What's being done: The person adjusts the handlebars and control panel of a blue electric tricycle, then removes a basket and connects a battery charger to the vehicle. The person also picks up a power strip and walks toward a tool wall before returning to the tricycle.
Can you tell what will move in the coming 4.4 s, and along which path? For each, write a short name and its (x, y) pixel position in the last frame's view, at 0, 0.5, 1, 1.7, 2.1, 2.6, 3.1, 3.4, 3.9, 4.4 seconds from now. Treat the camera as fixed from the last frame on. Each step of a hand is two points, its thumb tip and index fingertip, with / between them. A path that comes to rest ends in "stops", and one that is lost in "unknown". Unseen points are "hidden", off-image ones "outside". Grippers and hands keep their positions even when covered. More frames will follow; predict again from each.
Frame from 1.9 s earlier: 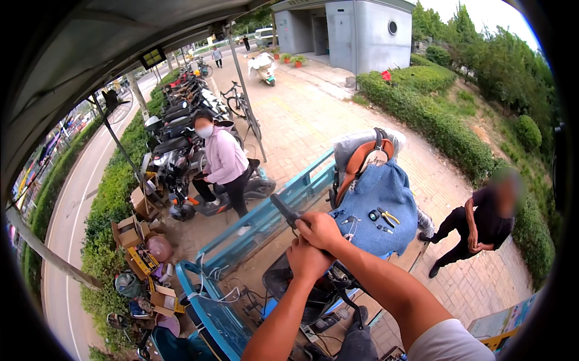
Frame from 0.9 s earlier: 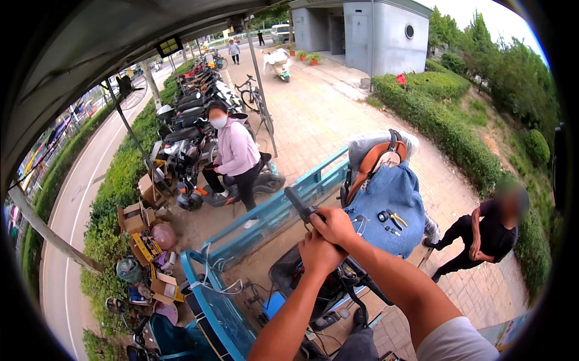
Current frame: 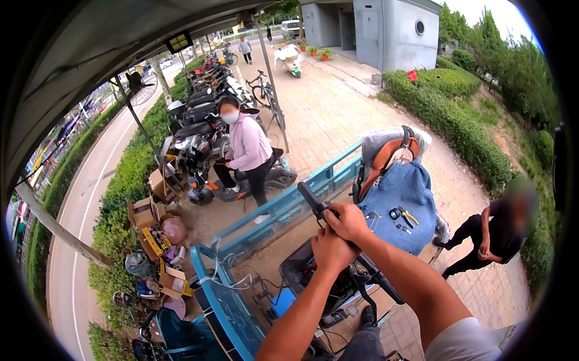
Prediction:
left hand: (358, 240)/(343, 228) (358, 240)/(342, 226) (358, 239)/(343, 225) (358, 239)/(344, 227) (358, 239)/(342, 226) (356, 240)/(341, 228) (351, 243)/(336, 226) (358, 243)/(341, 220) (351, 250)/(336, 225) (354, 252)/(335, 228)
right hand: (327, 212)/(332, 215) (327, 213)/(332, 215) (327, 212)/(331, 214) (327, 213)/(332, 215) (327, 213)/(331, 215) (325, 214)/(330, 216) (329, 243)/(331, 234) outside/(340, 360) (424, 271)/(425, 269) (395, 238)/(397, 232)

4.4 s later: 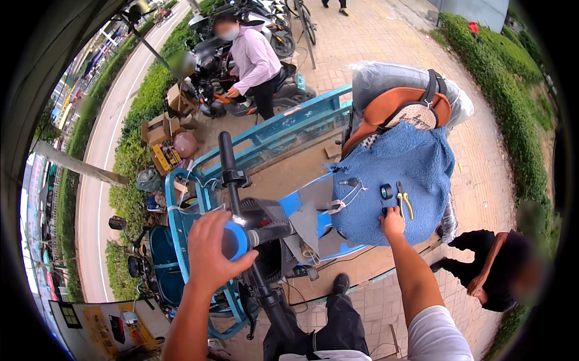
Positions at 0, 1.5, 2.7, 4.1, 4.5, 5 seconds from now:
keys with black heads: (385, 212) (254, 203) (249, 222) (258, 204) stops
left hand: (251, 253)/(229, 215) (262, 263)/(242, 232) (255, 244)/(205, 233) (284, 312)/(244, 305) (286, 313)/(247, 301) (287, 313)/(255, 301)
right hand: (381, 219)/(388, 212) (262, 200)/(265, 204) (258, 219)/(251, 215) (254, 149)/(238, 154) (253, 152)/(239, 153) (251, 147)/(240, 150)

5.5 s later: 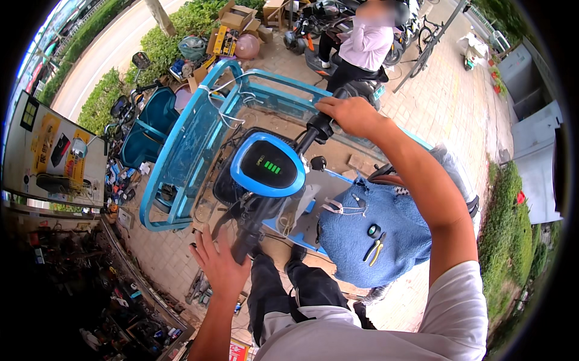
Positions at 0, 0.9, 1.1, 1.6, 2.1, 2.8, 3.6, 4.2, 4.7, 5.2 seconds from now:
left hand: (245, 257)/(224, 230) (244, 257)/(234, 239) (244, 257)/(234, 239) (245, 257)/(235, 238) (244, 257)/(233, 241) (241, 256)/(230, 241) (238, 255)/(227, 240) (236, 255)/(226, 240) (236, 253)/(227, 238) (241, 254)/(231, 239)
right hand: (341, 118)/(323, 106) (335, 113)/(333, 107) (337, 114)/(332, 106) (337, 117)/(330, 108) (341, 134)/(323, 110) (340, 123)/(324, 109) (331, 144)/(320, 113) (334, 115)/(324, 106) (330, 136)/(320, 110) (341, 126)/(323, 107)

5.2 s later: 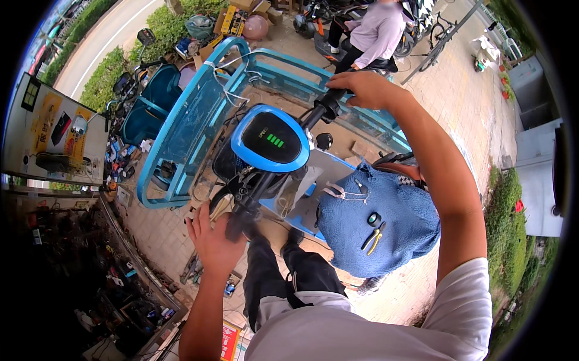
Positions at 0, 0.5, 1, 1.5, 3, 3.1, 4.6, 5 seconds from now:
black handlebar with blue display panel: (271, 140) (273, 140) (273, 141) (273, 140) (354, 100) (357, 98) (293, 109) (290, 120)
left hand: (238, 234)/(228, 217) (237, 233)/(228, 217) (237, 234)/(228, 218) (239, 234)/(230, 218) (233, 182)/(234, 170) (234, 176)/(235, 165) (216, 183)/(213, 171) (212, 187)/(210, 174)
right hand: (348, 106)/(330, 86) (345, 97)/(341, 82) (319, 130)/(328, 146) (351, 94)/(337, 83) (397, 104)/(388, 91) (399, 103)/(390, 92) (374, 111)/(369, 94) (371, 130)/(359, 104)

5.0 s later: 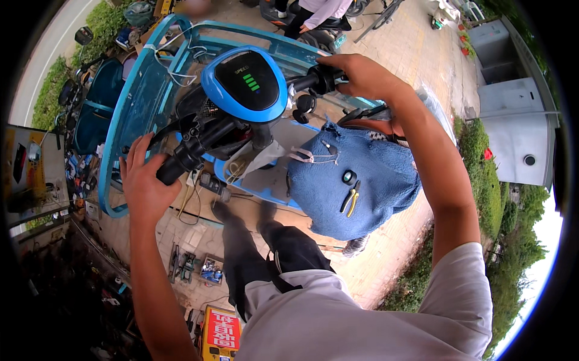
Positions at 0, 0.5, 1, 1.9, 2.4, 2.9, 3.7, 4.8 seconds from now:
black handlebar with blue display panel: (246, 85) (252, 84) (290, 70) (287, 71) (285, 66) (287, 67) (288, 67) (277, 63)
left hand: (170, 179)/(164, 166) (172, 174)/(167, 159) (175, 145)/(169, 115) (182, 147)/(173, 126) (183, 150)/(174, 128) (181, 146)/(174, 127) (183, 151)/(174, 129) (176, 146)/(171, 110)
right hand: (339, 87)/(323, 59) (348, 82)/(336, 59) (353, 67)/(349, 49) (358, 60)/(356, 45) (357, 63)/(357, 48) (356, 62)/(357, 47) (355, 62)/(359, 47) (355, 68)/(352, 51)

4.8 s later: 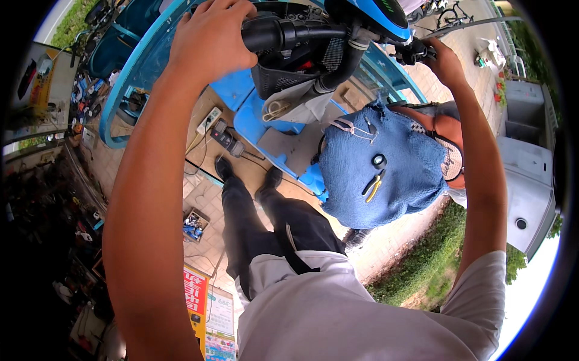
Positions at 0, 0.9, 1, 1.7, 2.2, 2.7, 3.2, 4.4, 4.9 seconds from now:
black handlebar with blue display panel: (371, 18) (365, 13) (366, 14) (361, 13) (331, 21) (287, 18) (261, 7) outside hidden
yellow-handled pliers: (374, 185) (374, 185) (374, 185) (374, 185) (374, 185) (374, 185) (361, 184) (362, 190) (367, 195)
roll of black electrical tape: (378, 161) (378, 161) (378, 161) (378, 161) (378, 161) (376, 162) (359, 184) (359, 191) (368, 196)
left hand: (239, 50)/(253, 10) (239, 53)/(231, 16) (240, 52)/(235, 12) (236, 54)/(242, 3) (211, 80)/(219, 21) (199, 80)/(207, 22) (188, 77)/(198, 22) (180, 57)/(162, 37) unknown
right hand: (424, 58)/(425, 42) (423, 62)/(417, 42) (424, 63)/(417, 43) (423, 61)/(416, 42) (415, 66)/(412, 46) (376, 157)/(387, 165) (362, 185)/(365, 188) (363, 191)/(365, 192) (370, 194)/(369, 190)

